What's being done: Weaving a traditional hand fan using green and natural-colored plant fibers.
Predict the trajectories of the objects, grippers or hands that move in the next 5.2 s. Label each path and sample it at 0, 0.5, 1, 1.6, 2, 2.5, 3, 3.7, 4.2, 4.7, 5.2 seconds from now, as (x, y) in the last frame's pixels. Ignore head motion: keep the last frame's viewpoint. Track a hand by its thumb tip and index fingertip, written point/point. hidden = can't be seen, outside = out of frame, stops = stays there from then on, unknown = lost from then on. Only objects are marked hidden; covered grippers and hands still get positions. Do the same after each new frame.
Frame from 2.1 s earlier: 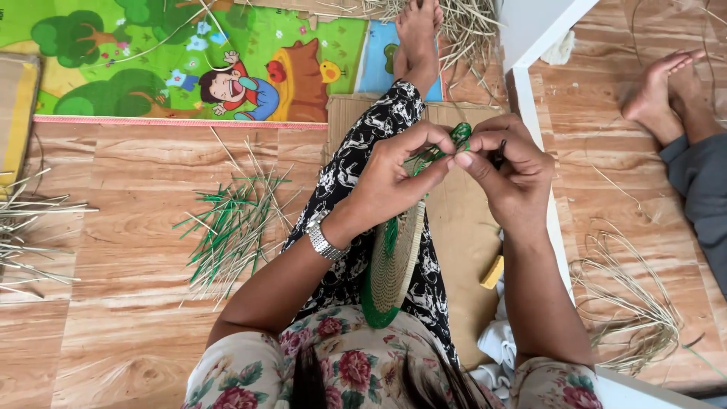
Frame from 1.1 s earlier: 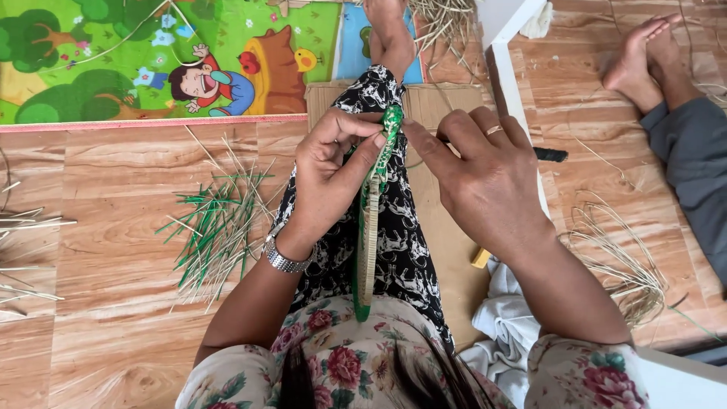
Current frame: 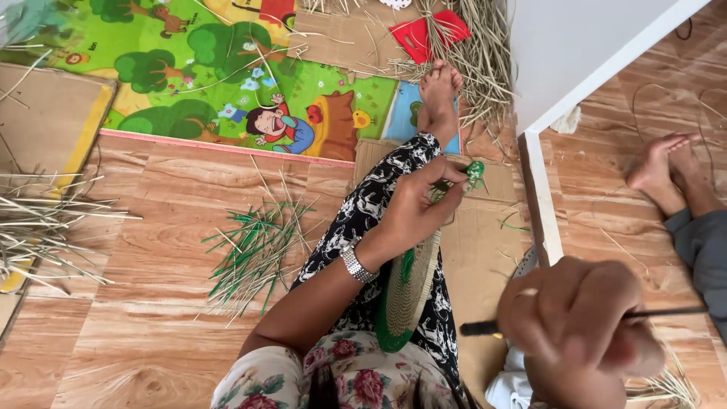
green and natural woven fan: (416, 259) (426, 250) (430, 246) (435, 247) (436, 249) (438, 246) (440, 249) (437, 249) (433, 248) stops
black-handled metal awl: (579, 320) (489, 394) outside outside (572, 401) (550, 223) (559, 215) (560, 212) (554, 209) stops
left hand: (461, 192)/(461, 185) (461, 184)/(464, 179) (464, 183)/(465, 179) (469, 187)/(473, 182) (469, 188)/(472, 183) (470, 193)/(472, 187) (472, 193)/(473, 189) (475, 191)/(473, 187) stops
right hand: (618, 351)/(581, 359) (544, 302)/(530, 305) (484, 251)/(482, 249) (538, 240)/(541, 230) (536, 204)/(544, 190) (512, 211)/(503, 196) (510, 203)/(500, 185) (508, 202)/(503, 185) (504, 195)/(501, 179) (508, 197)/(496, 180) (503, 191)/(508, 181)

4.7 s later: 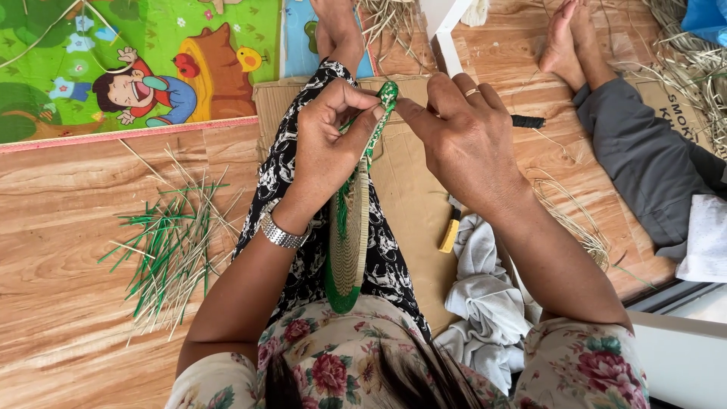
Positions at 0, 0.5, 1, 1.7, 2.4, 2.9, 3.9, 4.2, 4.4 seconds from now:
black-handled metal awl: (468, 114) (467, 120) (461, 73) (447, 54) (407, 167) (403, 174) (396, 165) (392, 166) (390, 152)
left hand: (380, 116)/(375, 112) (380, 113)/(377, 112) (376, 110)/(377, 105) (388, 125)/(387, 119) (372, 120)/(370, 111) (353, 144)/(349, 136) (351, 148)/(350, 139) (350, 145)/(350, 136) (342, 136)/(340, 129)
right hand: (421, 116)/(403, 100) (414, 111)/(416, 97) (413, 89)/(415, 93) (429, 79)/(411, 88) (391, 158)/(388, 136) (380, 161)/(370, 143) (374, 146)/(369, 141) (374, 142)/(368, 146) (369, 137)/(364, 140)

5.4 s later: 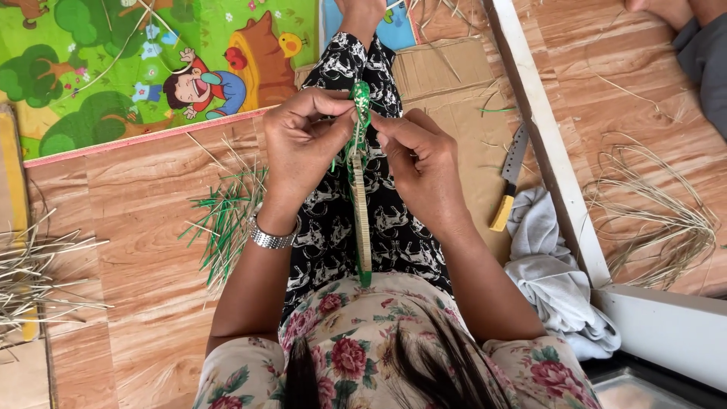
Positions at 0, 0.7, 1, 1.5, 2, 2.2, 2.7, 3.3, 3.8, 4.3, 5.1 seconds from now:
green and natural woven fan: (359, 185) (367, 187) (348, 185) (345, 182) (347, 181) (341, 181) (327, 183) (329, 182) (334, 177) stops
black-handled metal awl: (409, 151) (414, 149) (382, 146) (383, 134) (378, 137) (368, 144) (359, 140) (362, 133) (370, 112) (358, 124) (399, 90)
left hand: (352, 113)/(351, 106) (369, 122)/(370, 115) (337, 121)/(334, 114) (334, 116)/(331, 111) (337, 121)/(336, 119) (327, 120)/(326, 116) (327, 131)/(297, 88) (317, 114)/(316, 95) (328, 103)/(331, 93) (325, 100)/(331, 88) (330, 108)/(339, 86)
right hand: (384, 133)/(369, 113) (402, 137)/(382, 137) (359, 133)/(353, 130) (363, 123)/(349, 130) (370, 138)/(358, 134) (345, 134)/(342, 133) (330, 135)/(325, 127) (346, 133)/(328, 124) (367, 115)/(351, 122) (351, 126)/(338, 117) (369, 100)/(347, 91)

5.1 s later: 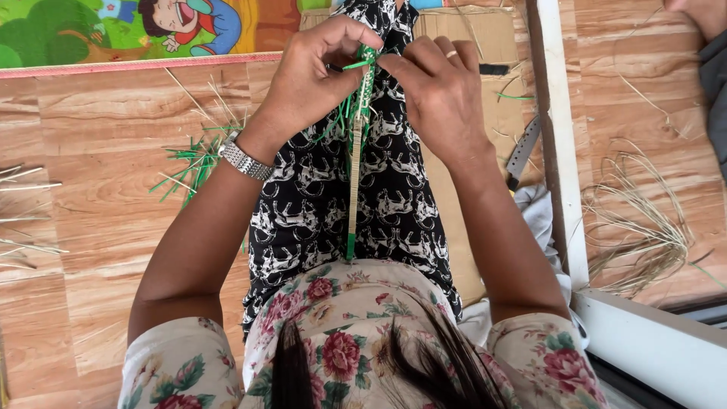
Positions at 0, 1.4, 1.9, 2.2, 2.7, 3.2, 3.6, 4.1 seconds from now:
green and natural woven fan: (357, 152) (343, 146) (342, 143) (344, 144) (345, 166) (345, 166) (345, 166) (377, 160)
black-handled metal awl: (441, 65) (425, 59) (428, 58) (441, 43) (410, 178) (411, 179) (414, 183) (438, 173)
left hand: (359, 72)/(376, 48) (350, 67)/(369, 34) (356, 64)/(367, 30) (357, 66)/(368, 35) (385, 140)/(389, 125) (391, 157)/(396, 148) (397, 156)/(405, 148) (401, 108)/(400, 70)
right hand: (405, 70)/(383, 56) (395, 64)/(372, 50) (396, 57)/(375, 39) (409, 50)/(380, 47) (403, 153)/(401, 147) (398, 185)/(395, 170) (396, 190)/(394, 177) (446, 165)/(427, 147)

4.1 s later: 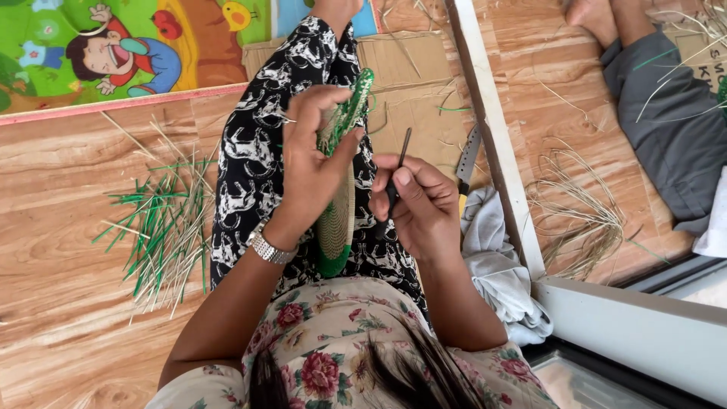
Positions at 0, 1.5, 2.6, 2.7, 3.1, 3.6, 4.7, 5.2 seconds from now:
green and natural woven fan: (338, 176) (362, 184) (350, 187) (346, 184) (344, 177) (341, 172) (326, 184) (329, 184)
black-handled metal awl: (395, 182) (458, 137) (487, 104) (478, 106) (463, 99) (464, 78) (452, 67) (456, 61)
left hand: (354, 125)/(350, 90) (368, 117)/(317, 66) (370, 80)/(392, 59) (381, 70)/(393, 54) (382, 44)/(394, 34) (367, 84)/(374, 6) (366, 82)/(354, 74) (369, 84)/(360, 75)
right hand: (402, 174)/(382, 159) (434, 112)/(414, 96) (456, 109)/(435, 88) (448, 113)/(420, 91) (427, 104)/(397, 73) (415, 76)/(396, 54) (408, 70)/(383, 51) (409, 70)/(390, 52)

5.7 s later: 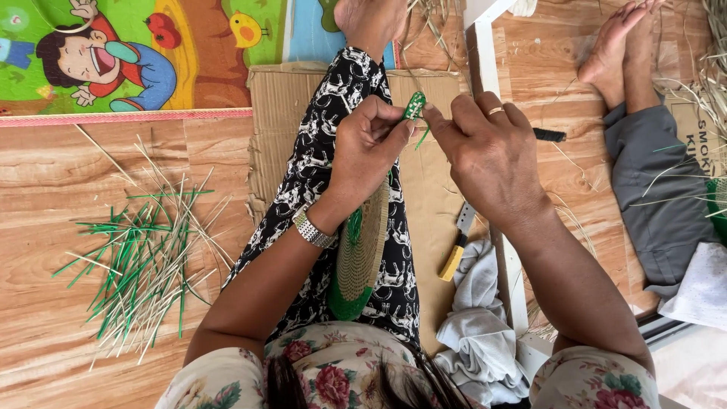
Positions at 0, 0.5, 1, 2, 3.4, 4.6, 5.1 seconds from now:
green and natural woven fan: (366, 216) (365, 216) (366, 213) (366, 214) (370, 218) (380, 211) (379, 208)
black-handled metal awl: (492, 124) (491, 126) (485, 132) (480, 138) (501, 82) (451, 155) (462, 140)
left hand: (411, 129)/(405, 121) (411, 130)/(404, 123) (411, 129)/(405, 121) (412, 129)/(407, 124) (418, 133)/(412, 135) (418, 155)/(421, 143) (411, 142)/(413, 128)
right hand: (450, 126)/(434, 109) (456, 126)/(431, 108) (451, 124)/(430, 105) (454, 128)/(432, 107) (472, 102)/(457, 117) (434, 147)/(436, 143) (435, 135)/(436, 135)

